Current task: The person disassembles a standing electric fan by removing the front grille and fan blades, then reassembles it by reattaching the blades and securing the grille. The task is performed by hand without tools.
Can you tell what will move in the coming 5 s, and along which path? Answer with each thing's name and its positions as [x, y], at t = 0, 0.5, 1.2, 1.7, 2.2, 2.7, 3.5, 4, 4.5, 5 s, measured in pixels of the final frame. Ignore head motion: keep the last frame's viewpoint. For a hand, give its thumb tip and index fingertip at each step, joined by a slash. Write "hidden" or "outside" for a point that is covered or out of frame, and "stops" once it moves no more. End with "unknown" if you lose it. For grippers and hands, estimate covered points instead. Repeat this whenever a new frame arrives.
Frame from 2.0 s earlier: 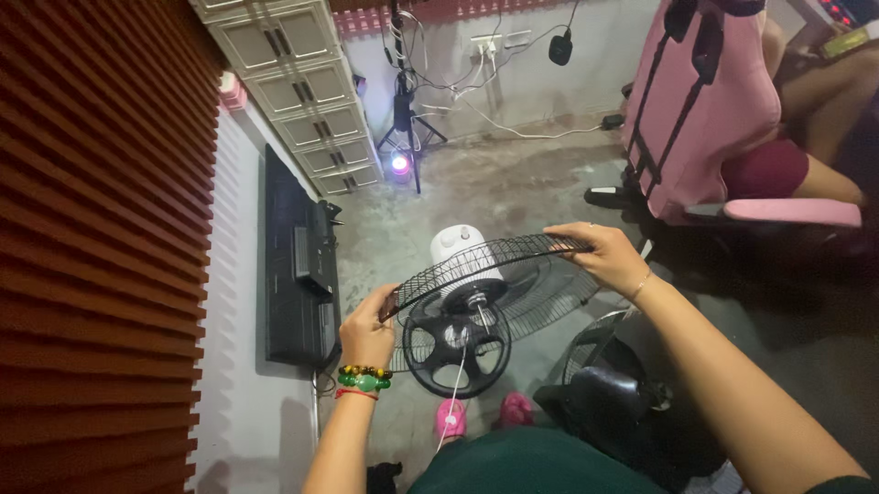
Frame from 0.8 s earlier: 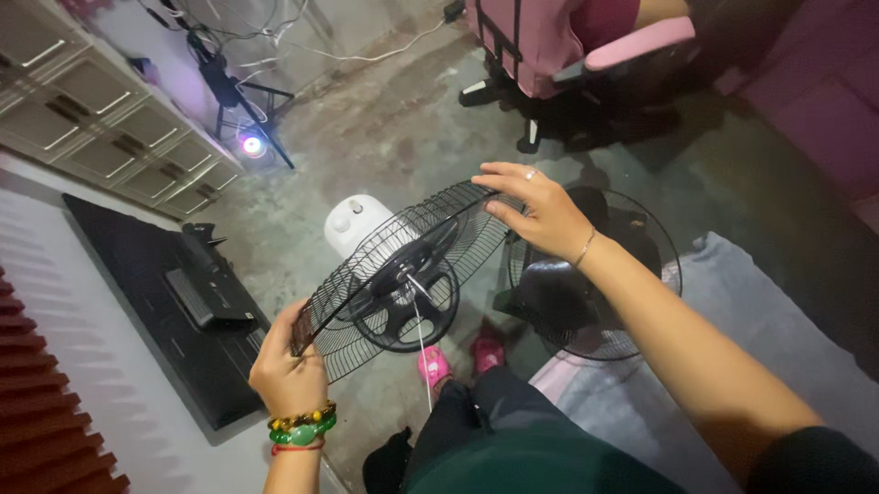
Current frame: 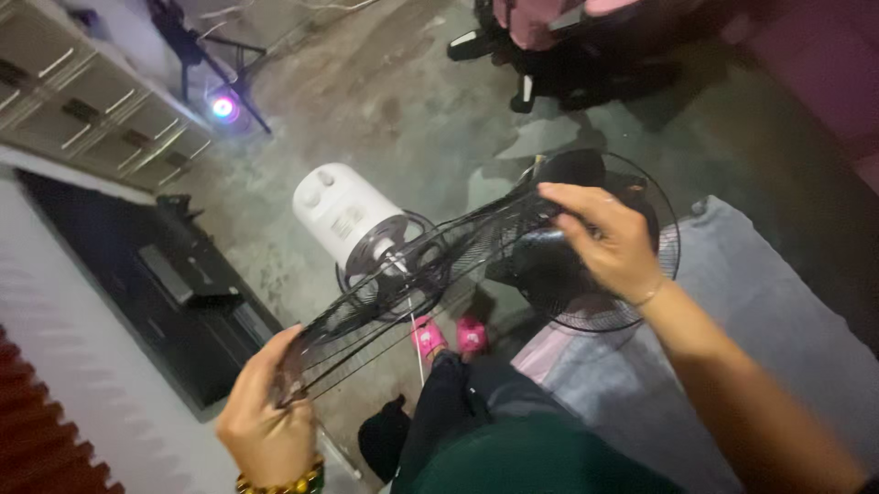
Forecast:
black wire rear fan grille: [409, 281] [401, 321] [392, 345] [359, 351] [409, 371] [433, 370] [394, 364] [365, 375] [399, 364] [392, 350]
left hand: [291, 372]/[287, 331] [300, 413]/[291, 386] [297, 436]/[288, 425] [271, 454]/[255, 430] [289, 480]/[290, 449] [305, 476]/[304, 460] [297, 460]/[291, 436] [249, 451]/[241, 423] [308, 365]/[298, 340] [289, 362]/[284, 345]
right hand: [560, 221]/[550, 193] [531, 240]/[522, 211] [516, 281]/[504, 261] [539, 281]/[528, 275] [557, 341]/[544, 331] [579, 360]/[571, 355] [507, 344]/[492, 328] [549, 383]/[535, 370] [406, 377]/[368, 376] [382, 325]/[362, 307]

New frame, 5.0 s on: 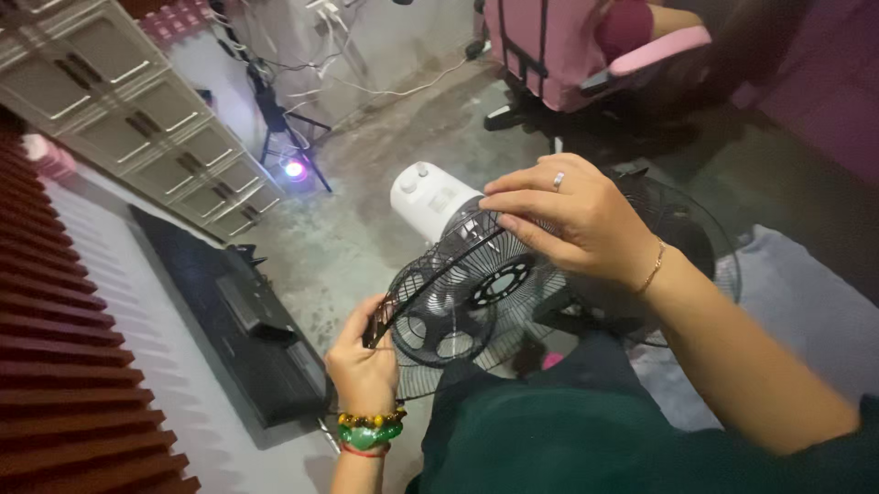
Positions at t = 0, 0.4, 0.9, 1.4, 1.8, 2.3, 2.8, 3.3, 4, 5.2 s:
black wire rear fan grille: [497, 281] [495, 270] [491, 279] [511, 278] [565, 257] [601, 233] [618, 231] [600, 270] [509, 311] [440, 391]
left hand: [385, 316]/[382, 299] [387, 323]/[385, 297] [427, 345]/[426, 302] [444, 335]/[438, 308] [483, 302]/[486, 277] [508, 274]/[524, 234] [515, 275]/[534, 236] [516, 318]/[517, 280] [409, 358]/[412, 337] [369, 426]/[380, 394]
right hand: [508, 224]/[493, 205] [502, 225]/[489, 210] [570, 253]/[555, 228] [590, 256]/[578, 234] [647, 233]/[636, 212] [694, 218]/[689, 198] [706, 217]/[701, 197] [695, 254]/[682, 227] [623, 282]/[614, 266] [596, 427]/[587, 414]

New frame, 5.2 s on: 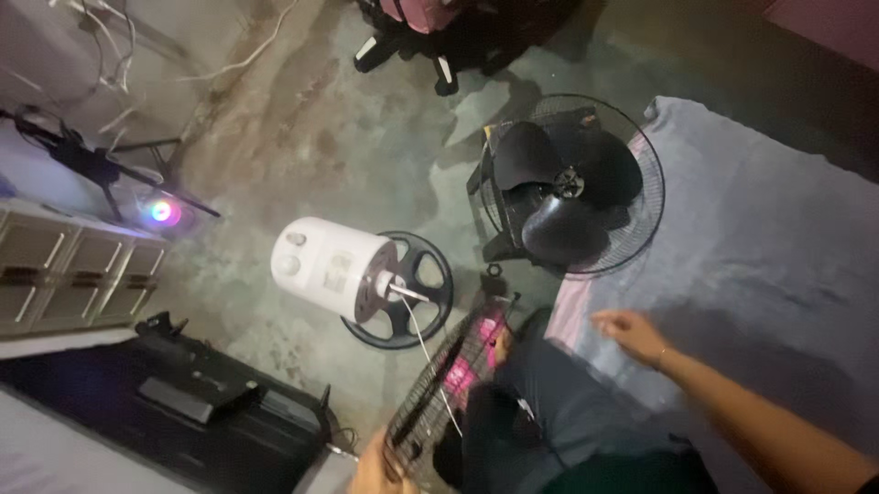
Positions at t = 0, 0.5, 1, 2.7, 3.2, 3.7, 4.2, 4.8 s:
black wire rear fan grille: [446, 381] [442, 394] [438, 407] [426, 385] [430, 382] [434, 379] [446, 331] [427, 324]
black plastic grille lock nut: [494, 270] [494, 270] [494, 270] hidden hidden [464, 263] [603, 303] [552, 132]
right hand: [602, 329]/[588, 319] [547, 350]/[540, 341] [533, 347]/[526, 338] [505, 296]/[501, 287] [498, 338]/[508, 324] [456, 271]/[458, 255] [593, 279]/[608, 217] [529, 153]/[527, 122]

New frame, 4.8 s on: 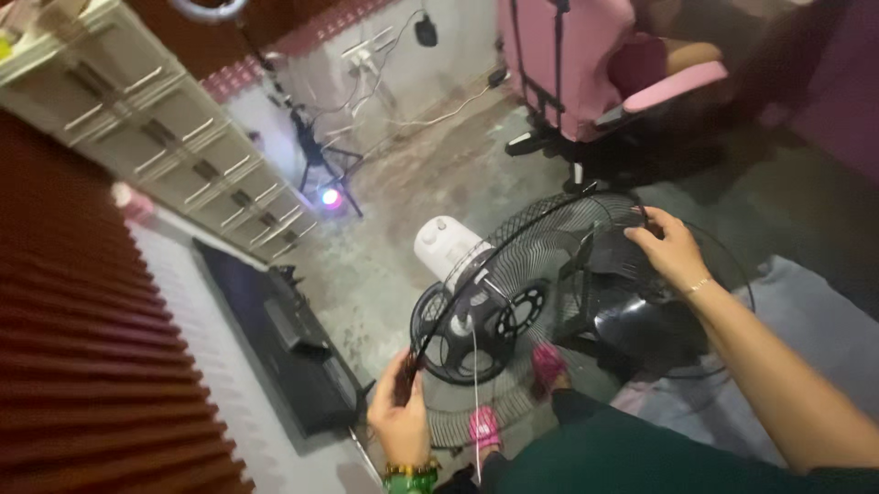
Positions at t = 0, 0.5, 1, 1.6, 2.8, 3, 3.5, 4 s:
black wire rear fan grille: [519, 310] [525, 283] [520, 293] [494, 287] [494, 283] [492, 281] [496, 279] [497, 276]
black plastic grille lock nut: [654, 229] [611, 193] [578, 208] [564, 200] [554, 190] stops
left hand: [421, 379]/[407, 354] [452, 347]/[441, 313] [445, 338]/[441, 303] [421, 338]/[412, 311] [415, 344]/[409, 310] [415, 340]/[410, 306] stops
right hand: [633, 232]/[637, 214] [593, 200]/[594, 183] [561, 232]/[541, 205] [558, 211]/[528, 200] [546, 202]/[520, 193] [545, 201]/[519, 192] [545, 201]/[523, 192] [545, 200]/[525, 184]

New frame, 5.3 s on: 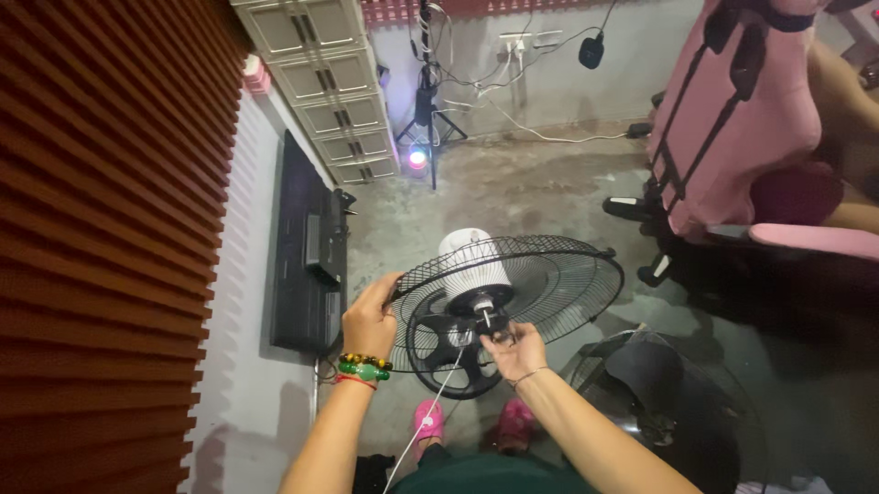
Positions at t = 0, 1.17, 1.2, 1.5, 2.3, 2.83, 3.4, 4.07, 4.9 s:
black plastic grille lock nut: [493, 325] [488, 307] [486, 307] [483, 306] [485, 308] [486, 310] [487, 308] stops
right hand: [510, 322]/[505, 325] [477, 312]/[502, 304] [476, 312]/[501, 304] [474, 312]/[497, 303] [472, 322]/[499, 300] [471, 319]/[500, 303] [472, 313]/[502, 304] [505, 326]/[508, 307] [506, 335]/[503, 305]

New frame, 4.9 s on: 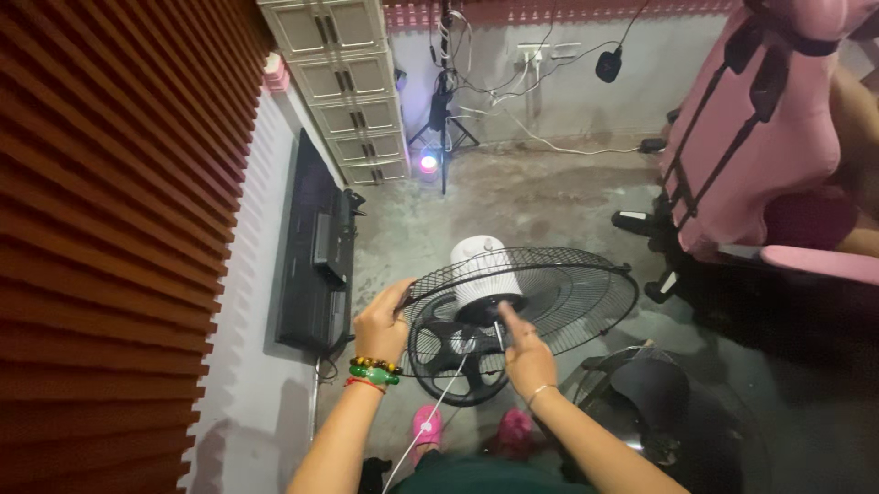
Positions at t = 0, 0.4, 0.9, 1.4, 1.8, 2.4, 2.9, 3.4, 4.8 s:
right hand: [514, 346]/[512, 315] [527, 359]/[518, 317] [528, 360]/[518, 323] [532, 370]/[525, 333] [506, 354]/[504, 313] [502, 309]/[494, 315] [504, 315]/[517, 317] [511, 308]/[497, 316] [514, 323]/[514, 316]

